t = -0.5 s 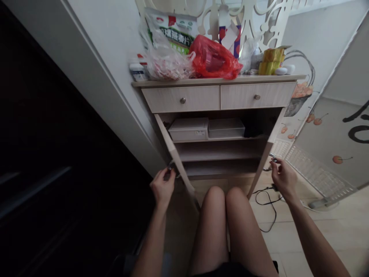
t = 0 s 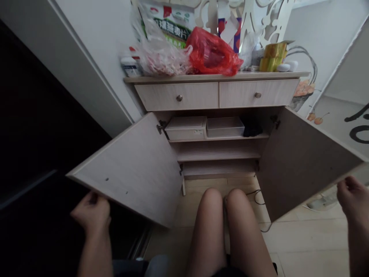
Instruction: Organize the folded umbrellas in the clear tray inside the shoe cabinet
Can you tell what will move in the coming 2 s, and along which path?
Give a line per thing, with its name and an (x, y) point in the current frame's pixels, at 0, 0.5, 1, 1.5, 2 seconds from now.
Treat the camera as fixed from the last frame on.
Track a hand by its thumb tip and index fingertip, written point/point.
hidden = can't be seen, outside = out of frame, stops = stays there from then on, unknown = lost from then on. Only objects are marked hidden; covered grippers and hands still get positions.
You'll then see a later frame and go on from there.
clear plastic tray: (225, 127) (225, 127) (225, 127) (227, 139) (225, 182)
left hand: (109, 187)/(113, 188) (157, 161)/(156, 157) (212, 129)/(214, 131) (209, 150)/(211, 150) (203, 198)/(204, 194)

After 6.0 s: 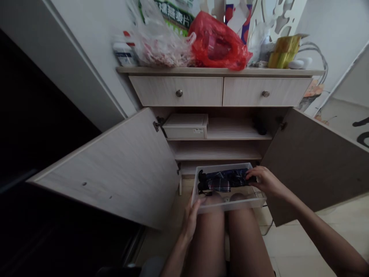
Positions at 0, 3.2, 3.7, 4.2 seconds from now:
white storage box: (186, 126) (186, 126) (192, 125) (200, 128)
right hand: (249, 183)/(246, 181) (255, 180)/(247, 179) stops

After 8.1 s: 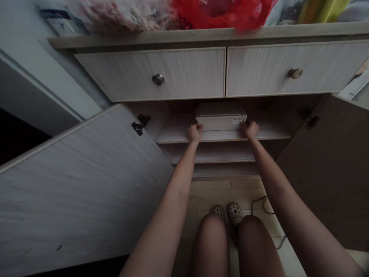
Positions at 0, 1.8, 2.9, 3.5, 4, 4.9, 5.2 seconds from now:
left wooden cabinet door: (81, 192) (132, 189) (181, 146) (180, 146) (179, 155) (179, 155) (179, 149)
right wooden cabinet door: (334, 173) hidden (268, 144) (267, 144) (276, 151) (276, 151) (270, 148)
left hand: (203, 126)/(202, 128) (68, 252)/(81, 229) (221, 135)/(220, 138) (220, 132)/(222, 134) (213, 169)/(216, 158) (220, 163)/(220, 148) (222, 130)/(217, 127)

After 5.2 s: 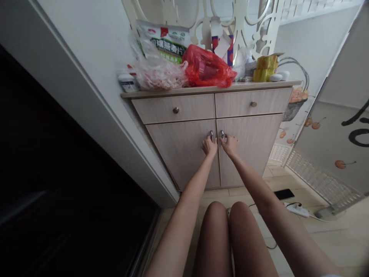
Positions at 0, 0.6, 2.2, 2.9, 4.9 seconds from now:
left wooden cabinet door: (186, 154) (186, 160) (120, 181) stops
right wooden cabinet door: (248, 150) (252, 152) (302, 165) stops
white storage box: hidden hidden (214, 131) (195, 138) (184, 138)
left hand: (215, 139)/(212, 137) (208, 152)/(210, 153) (211, 137)/(209, 130) (187, 147)/(186, 139) (184, 144)/(182, 139)
right hand: (222, 138)/(225, 136) (230, 148)/(231, 147) (250, 147)/(253, 142) (212, 137)/(212, 138) (221, 141)/(223, 134)

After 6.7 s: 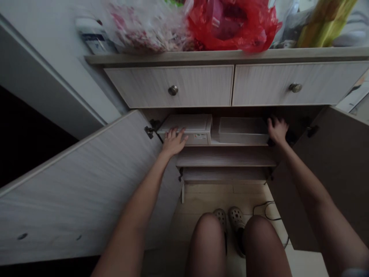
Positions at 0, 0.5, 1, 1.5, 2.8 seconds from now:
left wooden cabinet door: (89, 192) (89, 192) (89, 192) (124, 198) (188, 151)
right wooden cabinet door: (333, 173) (333, 173) (333, 173) hidden (265, 146)
right hand: (267, 122)/(270, 119) (271, 138)/(271, 127) unknown

